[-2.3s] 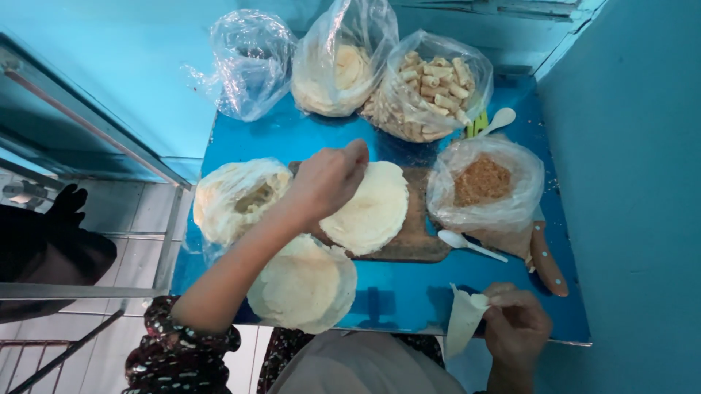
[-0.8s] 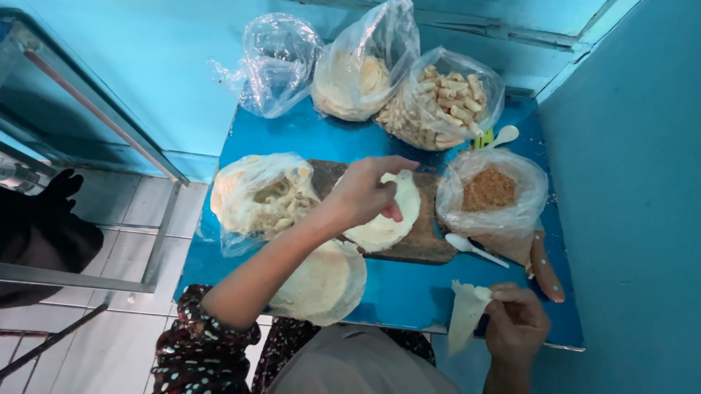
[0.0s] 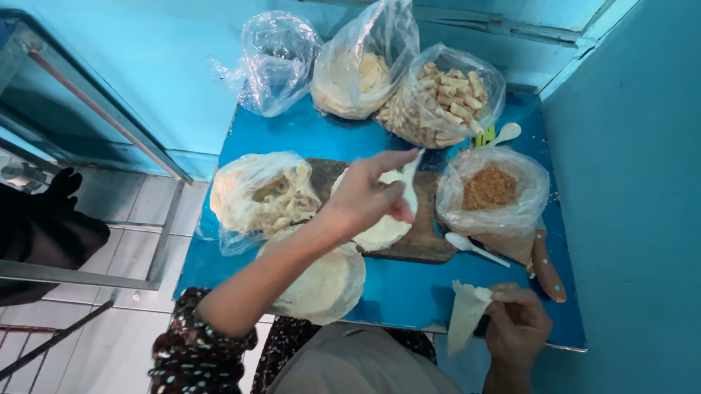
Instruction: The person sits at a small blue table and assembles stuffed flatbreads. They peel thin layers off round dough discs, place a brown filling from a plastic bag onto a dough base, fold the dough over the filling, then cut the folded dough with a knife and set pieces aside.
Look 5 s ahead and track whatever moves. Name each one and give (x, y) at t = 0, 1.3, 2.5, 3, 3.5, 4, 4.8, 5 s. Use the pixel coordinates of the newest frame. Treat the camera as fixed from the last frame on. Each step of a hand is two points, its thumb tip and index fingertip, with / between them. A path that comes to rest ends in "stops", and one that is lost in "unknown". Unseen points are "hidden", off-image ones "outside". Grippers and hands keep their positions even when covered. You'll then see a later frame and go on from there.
thin round dough sheet: (467, 313) (344, 230) (351, 203) (333, 196) (333, 196) (333, 196) hidden hidden
thin round dough sheet: (320, 280) (320, 280) (320, 280) (303, 266) (376, 218) (368, 138) (361, 193) (361, 190)
thin round dough sheet: (394, 206) (299, 191) hidden hidden hidden hidden hidden hidden
left hand: (400, 186)/(417, 155) (340, 221)/(354, 192) (314, 195)/(320, 170) (183, 280)/(173, 257) (234, 310)/(242, 293) (227, 307)/(234, 290) (328, 239)/(340, 212) (331, 241)/(339, 213)
right hand: (488, 302)/(498, 296) (367, 237)/(366, 214) (367, 172)/(367, 151) (288, 312)/(285, 301) (359, 184)/(340, 182) (360, 169)/(345, 160) (374, 227)/(367, 222) (371, 229)/(365, 220)

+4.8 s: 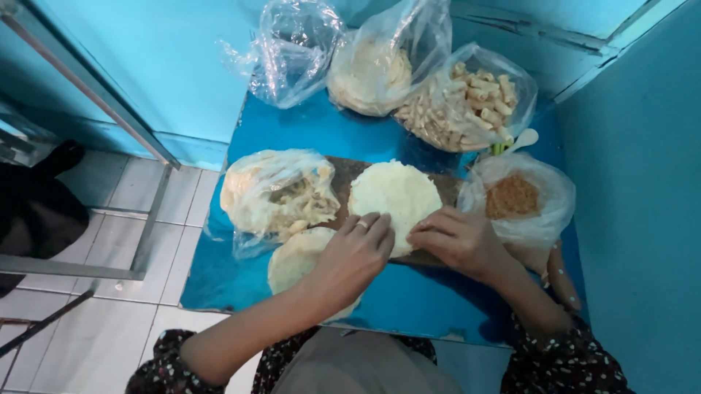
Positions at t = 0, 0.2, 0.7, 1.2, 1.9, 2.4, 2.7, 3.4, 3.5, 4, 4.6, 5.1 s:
thin round dough sheet: (298, 263) (298, 263) (298, 263) (298, 263) (309, 294) (323, 291) (341, 269) (410, 237) (407, 245) (416, 209) (399, 201) (409, 206)
thin round dough sheet: hidden hidden hidden hidden (302, 292) (309, 275) (319, 290) (308, 304) (315, 315) stops
left hand: (372, 255)/(386, 227) (373, 256)/(383, 227) (232, 280)/(225, 255) (266, 340)/(278, 327) (261, 313)/(298, 287) (307, 303)/(329, 291) (307, 309)/(325, 292) (304, 266)/(278, 249) (334, 275)/(306, 239) (385, 195)/(397, 187) (367, 240)/(370, 228) (271, 272)/(250, 262)
right hand: (421, 245)/(416, 240) (418, 247)/(414, 238) (370, 284)/(363, 268) (329, 282)/(325, 271) (326, 315)/(325, 305) (325, 321)/(326, 302) (364, 258)/(357, 259) (446, 208)/(427, 193) (438, 226)/(416, 212) (455, 204)/(450, 199) (445, 235)/(430, 227) (440, 232)/(425, 219)

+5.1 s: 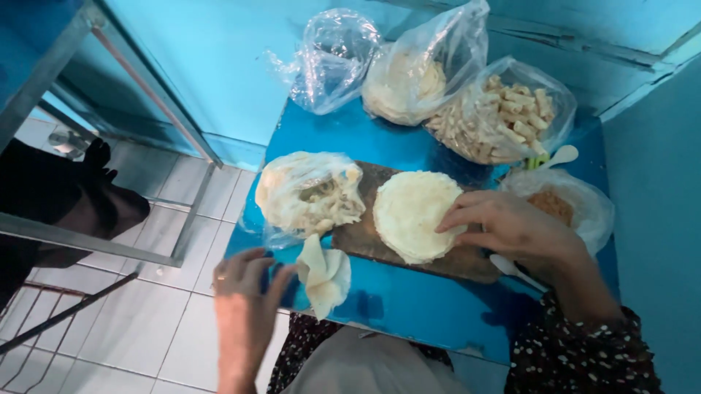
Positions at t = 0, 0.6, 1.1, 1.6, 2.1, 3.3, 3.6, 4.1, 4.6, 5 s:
knife with wooden handle: (592, 303) (592, 303) (592, 303) (592, 303) (592, 303) (592, 303) (592, 303) (592, 303) (569, 285) (615, 316)
thin round dough sheet: (324, 276) (369, 293) (385, 277) (418, 243) (423, 219) (416, 221) (395, 222) stops
left hand: (290, 268)/(272, 257) (350, 286)/(343, 270) (359, 306)/(333, 260) (382, 263)/(363, 213) (398, 236)/(424, 211) (390, 211)/(393, 194) (381, 214)/(397, 188) (391, 231)/(420, 217) (364, 232)/(406, 207) (319, 178)/(337, 166)
right hand: (457, 244)/(442, 231) (399, 282)/(384, 248) (432, 235)/(429, 235) (452, 207)/(450, 203) (461, 209)/(458, 206) (451, 201)/(456, 192) (442, 241)/(435, 228) (591, 313)/(621, 279) (559, 302)/(585, 278) (569, 372)/(602, 358)

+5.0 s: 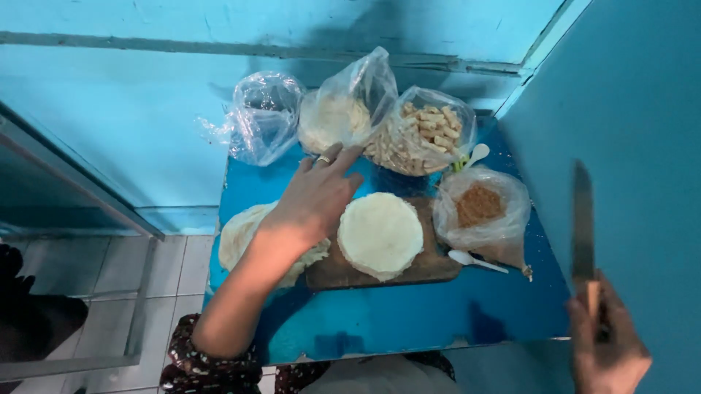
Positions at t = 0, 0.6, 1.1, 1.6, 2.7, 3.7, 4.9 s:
knife with wooden handle: (584, 250) (397, 222) (386, 220) (392, 224) (400, 228) (400, 238) (406, 242)
left hand: (333, 205)/(347, 191) (328, 192)/(350, 174) (335, 186)/(353, 173) (344, 193)/(367, 177) (364, 207)/(393, 200) (353, 205)/(395, 189) (362, 232)/(395, 212)
right hand: (572, 300)/(589, 280) (414, 276)/(416, 242) (406, 277)/(403, 244) (412, 280)/(406, 245) (412, 276)/(407, 240) (412, 287)/(410, 251) (420, 291)/(413, 253)

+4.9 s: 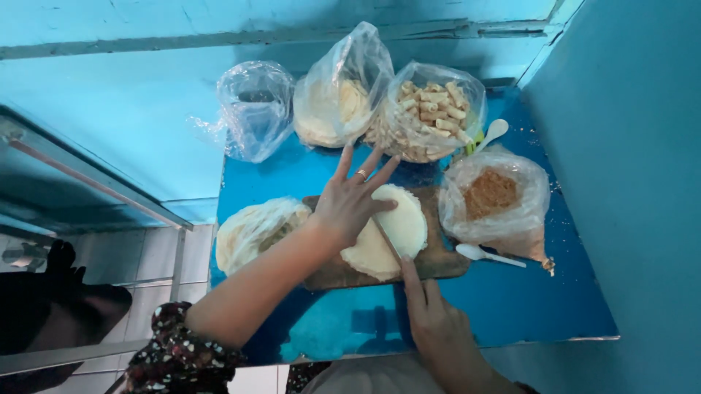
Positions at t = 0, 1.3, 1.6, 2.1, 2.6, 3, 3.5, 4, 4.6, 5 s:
knife with wooden handle: (394, 250) (409, 270) (414, 276) (421, 273) (407, 261) (409, 266) (415, 276) (431, 302) (416, 286) (421, 302)
left hand: (350, 235)/(388, 210) (374, 235)/(398, 218) (378, 222)/(382, 216) (364, 247)/(402, 216) (394, 220)/(388, 213) (387, 226)/(391, 216) (374, 238)/(399, 221) (362, 265)/(405, 225) (359, 267)/(401, 229) (358, 274)/(402, 232)
right hand: (416, 301)/(406, 259) (429, 317)/(422, 280) (438, 324)/(427, 288) (445, 327)/(435, 289) (431, 309)/(419, 271) (438, 319)/(425, 281) (443, 335)/(433, 298) (472, 374)/(463, 335) (449, 343)/(433, 304) (461, 373)/(448, 332)

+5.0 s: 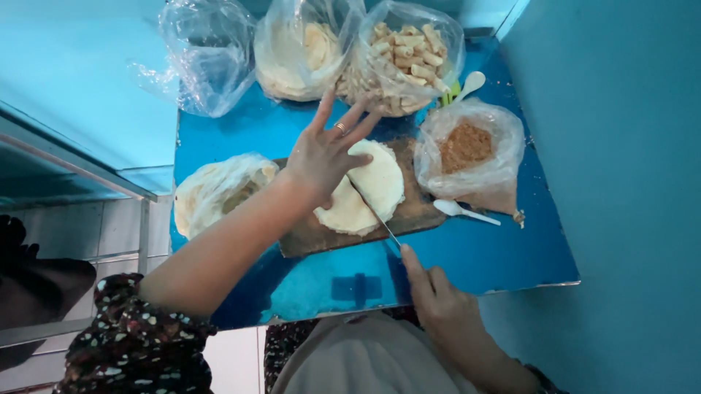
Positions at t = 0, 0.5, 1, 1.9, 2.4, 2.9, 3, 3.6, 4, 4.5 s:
knife with wooden handle: (386, 227) (395, 221) (376, 199) (382, 205) (385, 189) (418, 222) (421, 215) (401, 198) (380, 182) (491, 274)
left hand: (325, 204)/(368, 161) (327, 209)/(373, 165) (330, 203)/(376, 159) (332, 211)/(382, 164) (336, 201)/(387, 155) (338, 199)/(391, 154) (341, 200)/(395, 155) (342, 198)/(396, 151) (337, 198)/(392, 150) (338, 212)/(397, 159)
right hand: (422, 288)/(410, 250) (425, 278)/(418, 244) (404, 243)/(389, 206) (406, 250)/(394, 211) (408, 231)/(396, 194) (450, 279)/(445, 242) (452, 275)/(450, 240) (428, 249)/(418, 212) (405, 228)/(393, 189) (537, 316)/(534, 279)

